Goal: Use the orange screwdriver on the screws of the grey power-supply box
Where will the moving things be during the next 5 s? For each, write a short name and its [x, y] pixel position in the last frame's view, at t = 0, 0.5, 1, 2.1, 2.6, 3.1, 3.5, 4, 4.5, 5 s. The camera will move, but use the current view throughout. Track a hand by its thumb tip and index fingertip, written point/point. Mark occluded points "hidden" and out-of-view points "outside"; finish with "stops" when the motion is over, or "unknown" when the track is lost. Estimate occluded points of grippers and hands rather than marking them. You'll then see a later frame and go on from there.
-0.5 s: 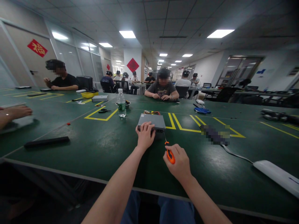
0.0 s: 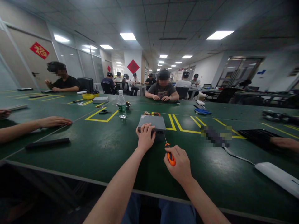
right hand: [167, 155]/[166, 151] [167, 155]/[166, 153] [166, 156]/[164, 153] [164, 153]/[164, 153] [166, 152]/[165, 150] [167, 152]/[167, 150] [168, 151]/[167, 149] [167, 150]/[168, 148] [162, 150]/[162, 148] [161, 151]/[161, 148]

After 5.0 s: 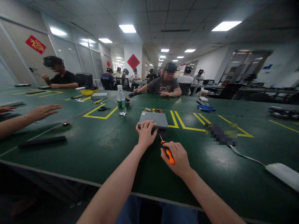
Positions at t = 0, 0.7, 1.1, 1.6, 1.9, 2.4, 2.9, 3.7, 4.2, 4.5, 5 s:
right hand: [163, 150]/[164, 147] [161, 151]/[161, 149] [163, 150]/[162, 148] [164, 150]/[162, 148] [161, 153]/[160, 147] [162, 155]/[161, 154] [162, 155]/[161, 153] [163, 151]/[163, 144] [163, 151]/[163, 144] [162, 155]/[160, 152] [162, 155]/[160, 151]

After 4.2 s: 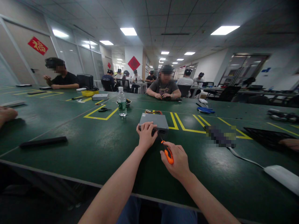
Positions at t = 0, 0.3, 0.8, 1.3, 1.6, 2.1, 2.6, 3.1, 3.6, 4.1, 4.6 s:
orange and black screwdriver: [165, 149] [163, 151] [163, 151] [166, 149] [169, 145] [168, 146] [165, 149] [177, 147] [176, 147] [175, 147] [176, 150]
right hand: [163, 152]/[163, 146] [162, 156]/[160, 153] [162, 156]/[160, 152] [166, 154]/[164, 153] [167, 149]/[166, 145] [167, 149]/[165, 144] [165, 153]/[162, 152] [176, 149]/[175, 149] [175, 149]/[173, 148] [174, 149]/[172, 149] [175, 152]/[173, 152]

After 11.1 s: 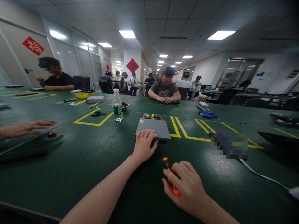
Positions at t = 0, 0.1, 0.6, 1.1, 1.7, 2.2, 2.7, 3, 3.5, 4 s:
right hand: [167, 177]/[164, 173] [165, 178]/[164, 168] [164, 179]/[163, 172] [169, 176]/[165, 170] [169, 175]/[167, 170] [170, 173]/[167, 168] [170, 174]/[167, 171] [169, 173]/[167, 165] stops

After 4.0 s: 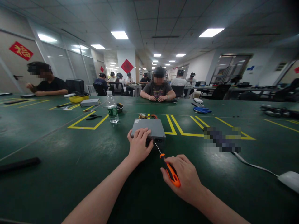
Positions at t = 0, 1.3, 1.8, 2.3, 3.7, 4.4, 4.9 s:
orange and black screwdriver: [166, 164] [178, 163] [175, 164] [173, 165] stops
right hand: [164, 170]/[163, 162] [177, 168]/[175, 165] [172, 167]/[171, 165] [172, 171]/[170, 169] [172, 170]/[169, 169] [172, 172]/[170, 171] [170, 172]/[167, 168]

